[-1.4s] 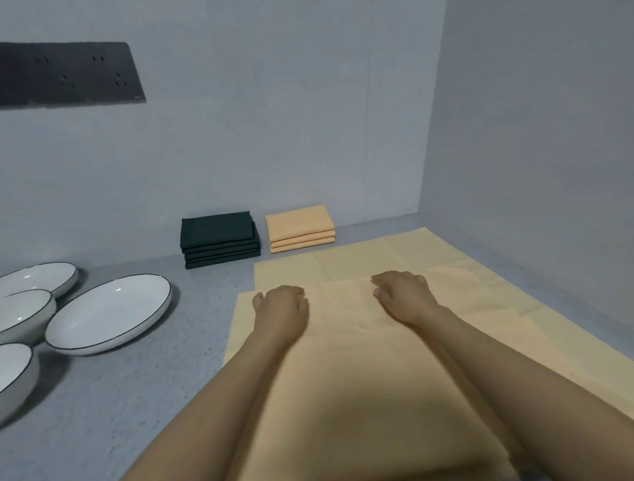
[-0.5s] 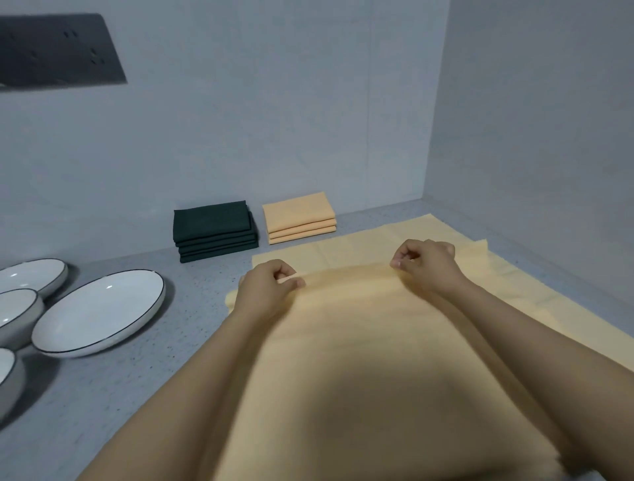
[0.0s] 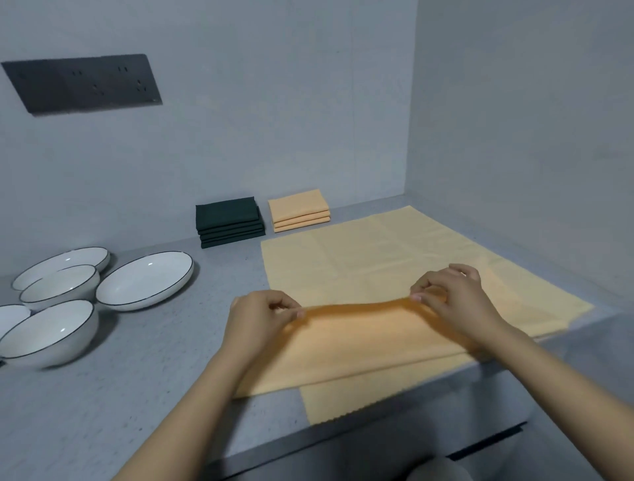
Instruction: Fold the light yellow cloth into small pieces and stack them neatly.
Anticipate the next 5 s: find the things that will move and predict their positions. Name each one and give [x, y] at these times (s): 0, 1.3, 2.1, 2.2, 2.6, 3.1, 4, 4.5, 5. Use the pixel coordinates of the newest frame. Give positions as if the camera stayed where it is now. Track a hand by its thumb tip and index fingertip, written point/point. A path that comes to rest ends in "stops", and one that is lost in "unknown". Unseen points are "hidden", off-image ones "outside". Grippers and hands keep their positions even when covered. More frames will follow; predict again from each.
light yellow cloth: [381, 332] [387, 336] [393, 330] [394, 329] [393, 332] [395, 332] [391, 335] [391, 333] [380, 336]
left hand: [303, 307]/[302, 311] [326, 356]/[307, 382] [378, 316]/[363, 290] [379, 316]/[364, 290] [379, 315]/[364, 289] [380, 315]/[365, 289] [377, 314]/[364, 288] [376, 314]/[364, 288] [326, 321]/[317, 296]
right hand: [411, 289]/[412, 295] [434, 356]/[433, 361] [435, 339]/[426, 329] [440, 329]/[432, 315] [493, 329]/[503, 316] [489, 320]/[491, 316] [449, 286]/[453, 268] [413, 286]/[408, 266] [378, 305]/[374, 285]

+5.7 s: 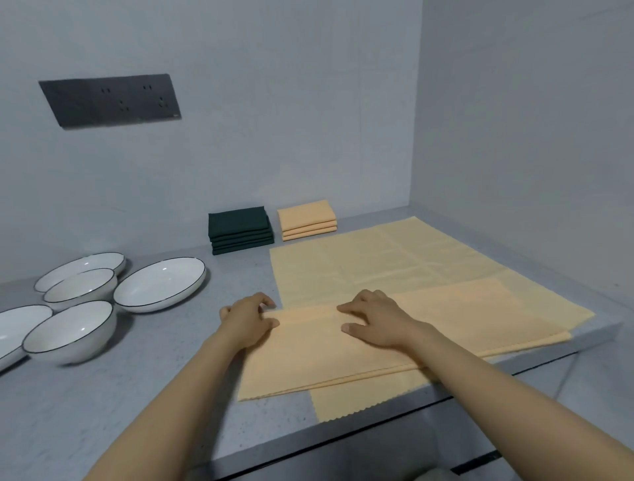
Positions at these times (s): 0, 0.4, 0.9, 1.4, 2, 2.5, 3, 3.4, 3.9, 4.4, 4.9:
light yellow cloth: [411, 325] [410, 327] [422, 325] [432, 331] [445, 327] [446, 327] [405, 321] [324, 321] [302, 327] [303, 325] [303, 330]
left hand: [276, 316]/[273, 308] [282, 320]/[265, 323] [297, 277]/[289, 288] [382, 266]/[374, 278] [390, 287]/[395, 291] [395, 305]/[396, 293] [363, 292]/[360, 291] [281, 318]/[278, 320] [263, 335]/[247, 335] [296, 343]/[287, 314] [270, 323]/[276, 314]
right hand: [342, 322]/[337, 303] [337, 338]/[331, 299] [349, 374]/[336, 306] [431, 294]/[417, 299] [437, 332]/[427, 311] [432, 336]/[418, 321] [424, 323]/[405, 311] [362, 306]/[336, 305] [335, 312]/[312, 315] [312, 338]/[315, 311] [328, 321]/[324, 297]

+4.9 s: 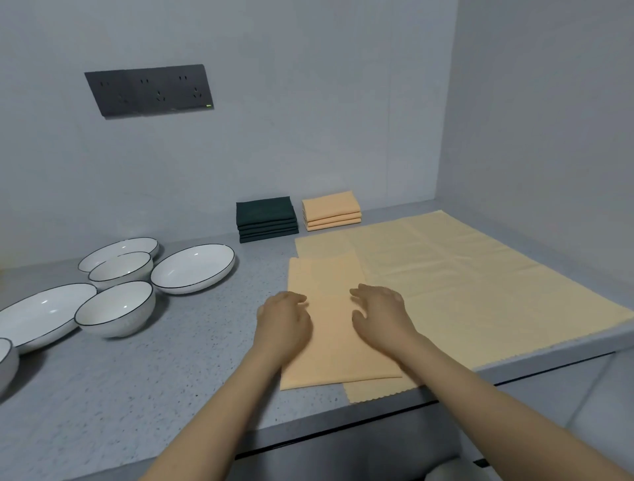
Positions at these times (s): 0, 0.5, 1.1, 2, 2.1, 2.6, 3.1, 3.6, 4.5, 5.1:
light yellow cloth: [332, 315] [333, 312] [331, 302] [339, 336] [340, 336] [339, 341] [334, 341] [335, 335] [333, 328] [329, 318]
left hand: [300, 307]/[305, 299] [292, 291]/[289, 288] [295, 282]/[291, 288] [297, 309]/[303, 310] [298, 308]/[304, 306] [331, 324]/[324, 297] [319, 327]/[307, 300] [330, 358]/[340, 339] [300, 321]/[288, 336] [287, 303]/[286, 303]
right hand: [357, 307]/[352, 285] [366, 284]/[368, 278] [362, 278]/[366, 279] [358, 301]/[356, 293] [356, 300]/[355, 293] [343, 318]/[342, 293] [347, 318]/[354, 293] [348, 367]/[340, 354] [362, 332]/[382, 330] [359, 290]/[369, 290]

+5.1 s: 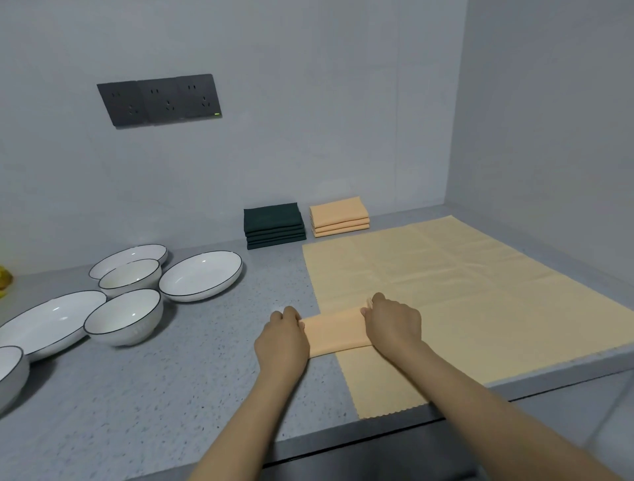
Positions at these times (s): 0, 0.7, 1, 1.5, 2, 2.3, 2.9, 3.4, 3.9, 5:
light yellow cloth: [337, 330] [337, 332] [336, 320] [353, 252] [345, 216] [340, 205] [339, 213] [339, 218] [338, 207] [339, 208]
left hand: [294, 315]/[293, 314] [296, 319]/[294, 321] [293, 302]/[285, 300] [319, 242]/[318, 237] [334, 219]/[328, 217] [329, 206]/[319, 208] [333, 214]/[325, 207] [335, 222]/[326, 216] [337, 213]/[329, 201] [356, 242]/[346, 231]
right hand: [368, 301]/[377, 301] [377, 306]/[382, 304] [379, 291]/[383, 288] [391, 240]/[379, 235] [363, 218]/[366, 207] [358, 203]/[360, 195] [355, 210]/[353, 206] [356, 216]/[358, 210] [355, 206]/[361, 195] [377, 241]/[370, 234]

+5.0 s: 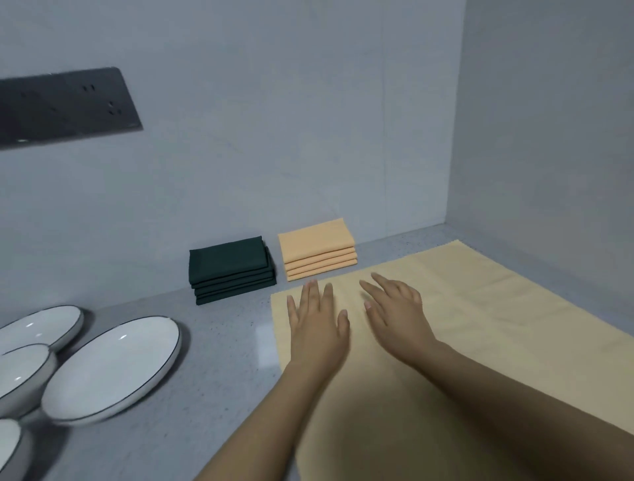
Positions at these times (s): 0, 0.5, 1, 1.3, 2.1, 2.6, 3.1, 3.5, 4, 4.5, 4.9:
light yellow cloth: [456, 332] [484, 392] [447, 463] outside outside outside outside [355, 434] [342, 402] [334, 396] [335, 396]
left hand: [342, 304]/[327, 281] [374, 475]/[348, 411] outside/[256, 463] outside outside outside outside [236, 446]/outside [237, 403]/[235, 398] [232, 404]/[232, 399] [299, 415]/[299, 381]
right hand: [372, 302]/[361, 282] outside/[394, 425] outside outside outside outside outside [368, 473]/[395, 479] [330, 410]/[355, 388] [342, 397]/[355, 390] [340, 379]/[347, 372]

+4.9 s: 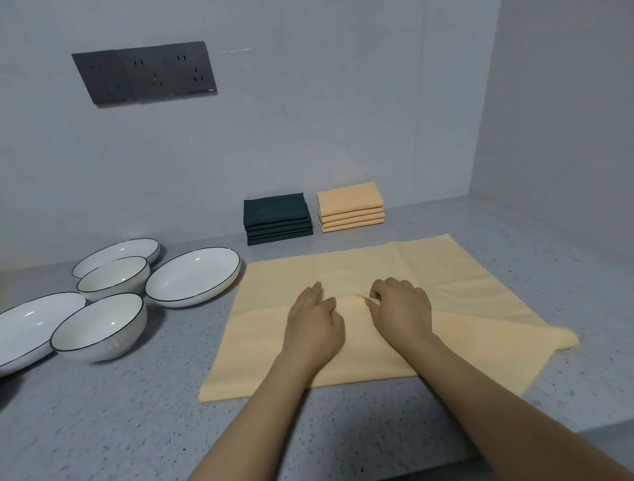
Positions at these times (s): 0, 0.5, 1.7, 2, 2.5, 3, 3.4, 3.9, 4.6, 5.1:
light yellow cloth: [362, 307] [365, 306] [372, 310] [374, 321] [371, 356] [369, 354] [360, 347] [363, 344] [377, 382] [388, 399]
left hand: [336, 308]/[335, 291] [354, 317]/[341, 291] [355, 317]/[342, 292] [357, 328]/[341, 301] [358, 365]/[338, 331] [327, 316]/[322, 303] [302, 283]/[300, 275] [300, 279]/[298, 282] [284, 368]/[287, 379] [298, 471]/[300, 460]
right hand: [368, 291]/[373, 289] [397, 285]/[395, 289] [439, 299]/[449, 276] [443, 308]/[452, 283] [455, 341]/[464, 309] [406, 308]/[407, 282] [383, 272]/[379, 260] [383, 262]/[382, 264] [438, 329]/[445, 322] [484, 411]/[477, 408]

